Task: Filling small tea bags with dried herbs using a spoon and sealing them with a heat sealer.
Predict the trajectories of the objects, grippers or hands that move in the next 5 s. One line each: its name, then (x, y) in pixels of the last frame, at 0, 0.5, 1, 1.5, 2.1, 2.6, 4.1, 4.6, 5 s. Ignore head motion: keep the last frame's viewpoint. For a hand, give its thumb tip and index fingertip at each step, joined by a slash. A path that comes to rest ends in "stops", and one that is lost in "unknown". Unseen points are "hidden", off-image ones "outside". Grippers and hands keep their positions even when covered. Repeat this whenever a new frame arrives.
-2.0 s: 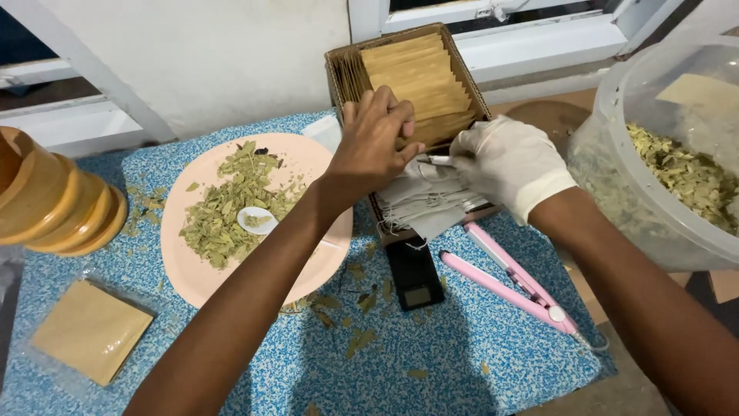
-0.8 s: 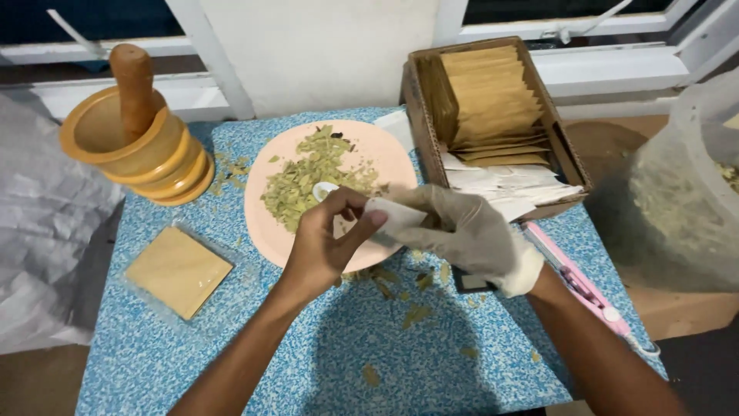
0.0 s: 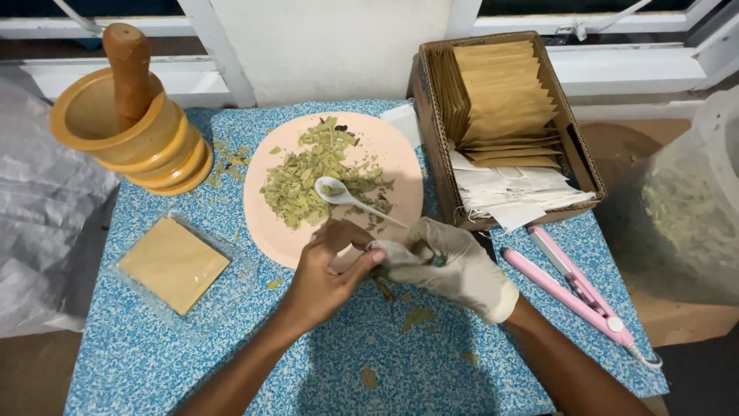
white tea bag: (393, 253) (396, 249) (390, 250) (392, 261) (401, 270) (400, 268) (387, 250) (389, 244) (386, 242)
left hand: (381, 255)/(372, 248) (379, 252)/(369, 250) (380, 254)/(371, 236) (375, 256)/(373, 248) (375, 251)/(380, 247) (387, 261)/(387, 267) (384, 260)/(386, 258) (373, 244)/(372, 238) (370, 245)/(369, 237)
right hand: (388, 268)/(399, 261) (392, 255)/(402, 252) (399, 253)/(406, 251) (386, 255)/(385, 243) (390, 260)/(388, 242) (399, 246)/(397, 235) (396, 257)/(388, 249) (409, 233)/(409, 214) (401, 243)/(404, 231)

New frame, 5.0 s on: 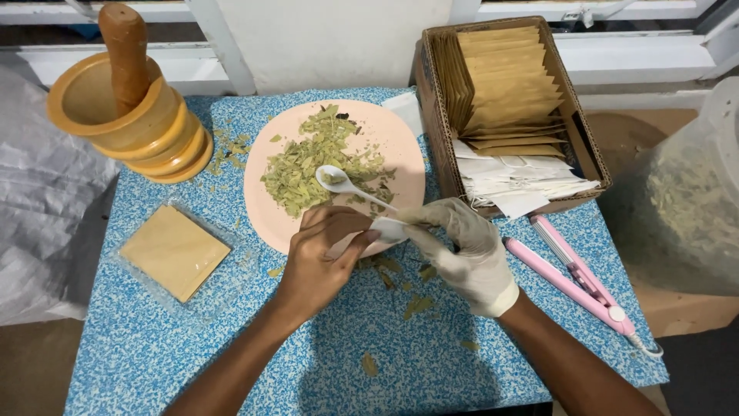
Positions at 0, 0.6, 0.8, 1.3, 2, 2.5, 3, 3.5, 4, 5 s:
white tea bag: (388, 230) (390, 246) (390, 244) (402, 233) (391, 226) (389, 227) (388, 229) (396, 234) stops
pink heat sealer: (573, 278) (573, 278) (573, 278) (554, 267) (551, 284) (451, 247) (416, 227) (415, 233) stops
left hand: (372, 233)/(371, 226) (386, 248)/(387, 244) (386, 247)/(387, 243) (378, 239)/(380, 226) (367, 234)/(369, 223) (366, 235)/(367, 221) (363, 231)/(364, 225) (370, 240)/(373, 231) (369, 240)/(374, 237) (369, 241)/(374, 238)
right hand: (404, 230)/(406, 219) (396, 247)/(398, 237) (397, 239)/(397, 230) (516, 269)/(541, 222) (533, 305)/(539, 255) (433, 286)/(456, 213) (396, 262)/(417, 195) (397, 258)/(411, 204) (401, 259)/(408, 205) (399, 257)/(407, 211)

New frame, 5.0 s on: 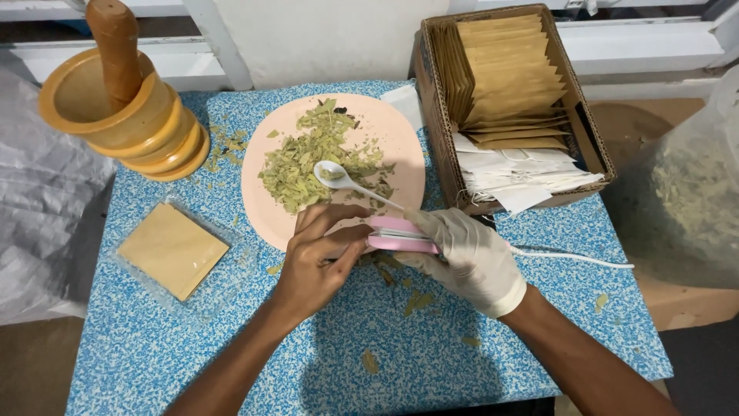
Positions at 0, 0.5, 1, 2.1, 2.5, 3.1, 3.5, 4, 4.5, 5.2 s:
white tea bag: (395, 233) (395, 234) (392, 251) stops
right hand: (397, 255)/(404, 209) (396, 254)/(401, 208) (406, 252)/(410, 216) (405, 252)/(412, 218) (407, 253)/(413, 219) (402, 253)/(413, 219) (403, 255)/(412, 222) (401, 253)/(411, 219) (389, 254)/(398, 215) (396, 256)/(405, 219)

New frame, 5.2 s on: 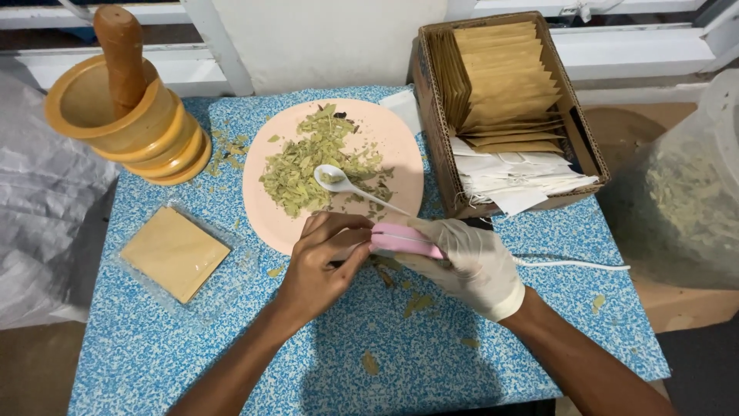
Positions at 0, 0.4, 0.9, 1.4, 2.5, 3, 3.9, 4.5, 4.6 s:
right hand: (396, 257)/(405, 221) (392, 257)/(403, 222) (382, 258)/(395, 225) (402, 258)/(410, 229) (387, 261)/(400, 226) (400, 251)/(409, 227) (376, 261)/(390, 225) (379, 261)/(395, 225) (384, 261)/(399, 225)

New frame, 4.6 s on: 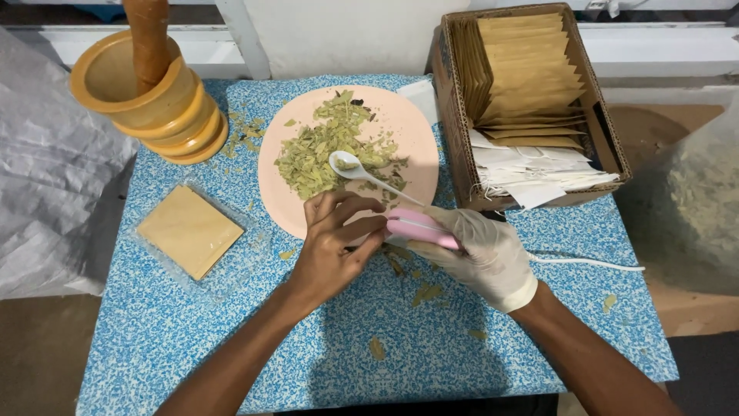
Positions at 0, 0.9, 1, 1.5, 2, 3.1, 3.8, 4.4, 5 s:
white tea bag: (398, 240) (401, 243) (399, 243) (397, 244) (397, 240) (401, 222) (393, 214) stops
pink heat sealer: (426, 229) (427, 230) (427, 229) (426, 230) (425, 230) (485, 277) (564, 254) (594, 277) (594, 277)
left hand: (383, 227)/(385, 227) (387, 234)/(382, 217) (388, 236)/(383, 221) (385, 233)/(385, 226) (383, 232)/(384, 228) (381, 224)/(381, 215) (373, 220)/(374, 203) (377, 216)/(375, 209) (394, 230)/(356, 171)
right hand: (397, 248)/(414, 212) (389, 249)/(402, 213) (393, 252)/(406, 214) (387, 251)/(402, 217) (412, 240)/(426, 213) (461, 304)/(433, 259) (540, 269)/(584, 218) (388, 235)/(406, 176) (389, 222)/(400, 226)

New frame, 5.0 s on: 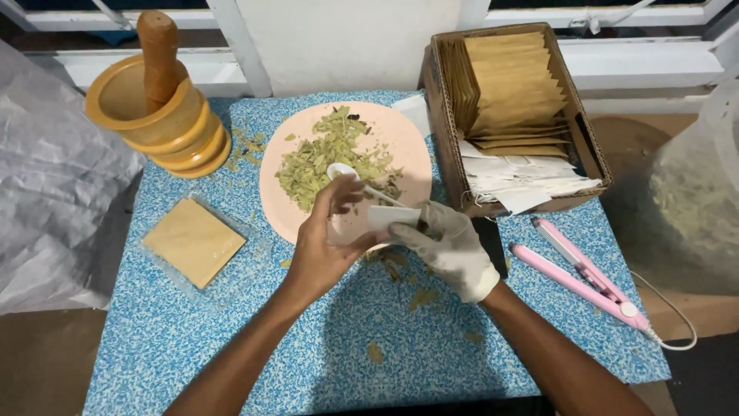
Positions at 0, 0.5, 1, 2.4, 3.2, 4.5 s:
white tea bag: (393, 221) (386, 230) (382, 227) (297, 172) (291, 168) (361, 218)
left hand: (389, 236)/(352, 180) (386, 249)/(387, 241) (375, 234)/(375, 232) (299, 181)/(300, 182) (294, 178)/(295, 179) (370, 240)/(363, 229)
right hand: (385, 228)/(396, 232) (373, 241)/(371, 226) (381, 240)/(377, 229) (222, 260)/(213, 256) (234, 257)/(220, 255) (393, 236)/(387, 229)

